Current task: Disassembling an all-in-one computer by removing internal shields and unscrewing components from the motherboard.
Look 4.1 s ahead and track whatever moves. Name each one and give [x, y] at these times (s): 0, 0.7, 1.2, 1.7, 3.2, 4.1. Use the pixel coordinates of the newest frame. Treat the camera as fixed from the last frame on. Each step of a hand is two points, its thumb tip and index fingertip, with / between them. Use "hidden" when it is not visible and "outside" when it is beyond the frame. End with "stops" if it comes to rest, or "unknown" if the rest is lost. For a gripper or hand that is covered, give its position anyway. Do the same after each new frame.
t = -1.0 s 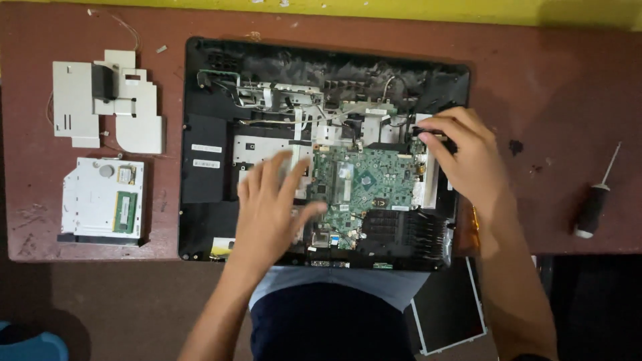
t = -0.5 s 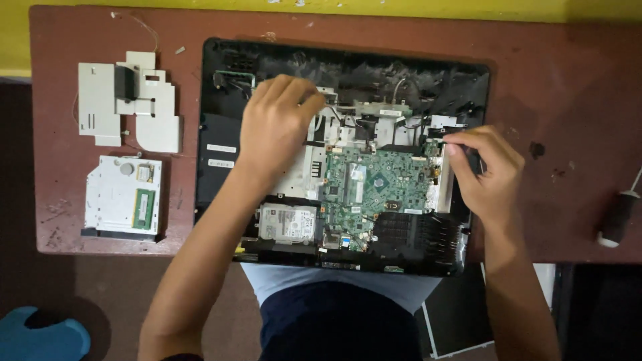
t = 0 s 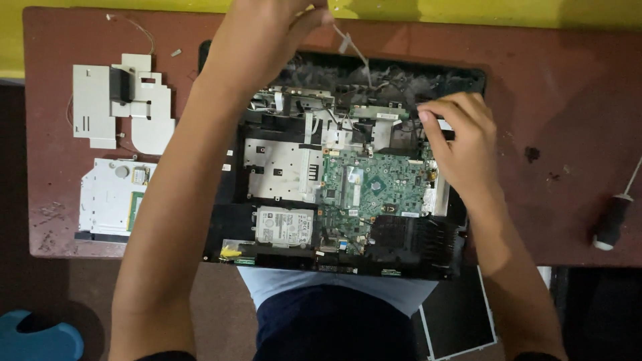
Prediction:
gray display cable with yellow-edged connector: [345, 41] [312, 61] [316, 58] [320, 71] [319, 73] [315, 75]
left hand: [324, 16]/[314, 10] [278, 25]/[285, 47] [282, 19]/[277, 41] [300, 48]/[287, 63] [288, 65]/[286, 69] [355, 118]/[349, 78]
right hand: [423, 112]/[419, 108] [397, 99]/[386, 84] [399, 88]/[395, 83] [378, 86]/[382, 82] [408, 97]/[403, 77] [522, 240]/[535, 234]

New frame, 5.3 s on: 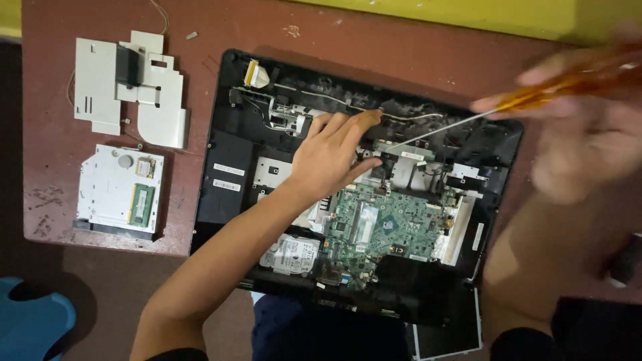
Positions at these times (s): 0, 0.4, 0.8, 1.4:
orange-handled screwdriver: [512, 104] [477, 84] [472, 85] [448, 118]
left hand: [379, 160]/[375, 120] [382, 159]/[375, 126] [382, 155]/[379, 137] [381, 160]/[361, 130]
right hand: [561, 102]/[540, 89] [504, 74]/[530, 30] [485, 82]/[506, 34] [437, 123]/[475, 90]

